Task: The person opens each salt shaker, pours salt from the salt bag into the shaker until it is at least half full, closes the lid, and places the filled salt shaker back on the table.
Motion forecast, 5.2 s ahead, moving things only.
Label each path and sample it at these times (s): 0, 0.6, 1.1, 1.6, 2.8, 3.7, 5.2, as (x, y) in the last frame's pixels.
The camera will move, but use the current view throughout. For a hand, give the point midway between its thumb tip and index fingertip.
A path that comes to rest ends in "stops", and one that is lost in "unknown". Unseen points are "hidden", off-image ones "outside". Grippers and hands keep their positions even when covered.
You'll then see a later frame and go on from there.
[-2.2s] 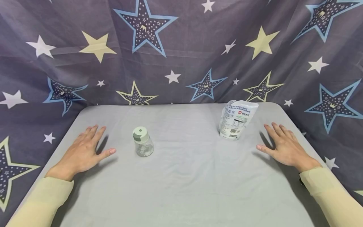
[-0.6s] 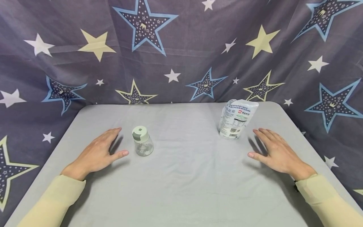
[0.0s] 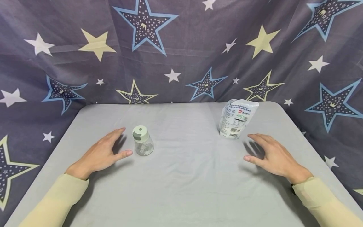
clear glass salt shaker jar: (143, 146) (143, 146) (143, 146) (144, 146) (144, 146) (150, 149) (162, 154)
pale green shaker lid: (140, 132) (140, 132) (140, 132) (140, 133) (141, 133) (147, 136) (160, 142)
left hand: (124, 139) (129, 139) (133, 140) (138, 141) (143, 143) (148, 146) (160, 151)
right hand: (241, 145) (236, 148) (234, 148) (231, 148) (226, 149) (224, 150) (221, 153)

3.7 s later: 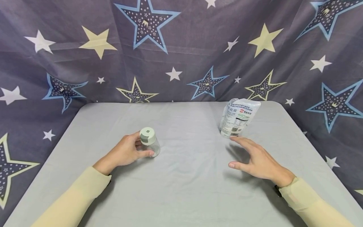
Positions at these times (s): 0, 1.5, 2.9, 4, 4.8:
clear glass salt shaker jar: (150, 148) (162, 153) (170, 157) (176, 159) (181, 161)
pale green shaker lid: (147, 135) (161, 141) (170, 145) (176, 148) (181, 149)
left hand: (149, 145) (161, 150) (169, 154) (175, 157) (179, 160)
right hand: (225, 149) (222, 152) (209, 153) (205, 152) (199, 155)

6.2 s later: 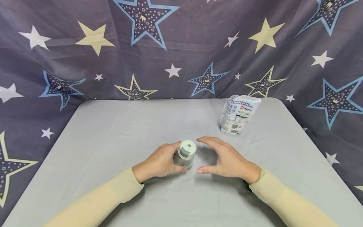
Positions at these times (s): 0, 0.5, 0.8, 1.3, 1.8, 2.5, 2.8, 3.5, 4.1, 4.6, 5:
pale green shaker lid: (187, 149) (188, 149) (190, 149) (191, 148) (191, 148) stops

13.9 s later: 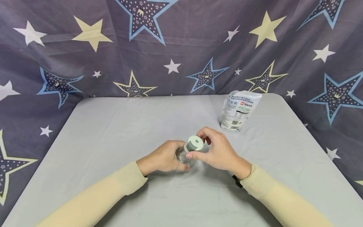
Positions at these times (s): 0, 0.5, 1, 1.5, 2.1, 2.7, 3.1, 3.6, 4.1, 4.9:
pale green shaker lid: (194, 144) (194, 144) (194, 145) (194, 145) (195, 144) (197, 142) (199, 142) (204, 142) (207, 146) (212, 157)
left hand: (185, 162) (185, 161) (185, 162) (185, 162) (185, 162) (185, 161) (185, 161) (183, 161) (182, 162) (173, 159)
right hand: (187, 148) (186, 145) (186, 145) (187, 147) (187, 145) (189, 143) (191, 142) (195, 143) (200, 148) (205, 160)

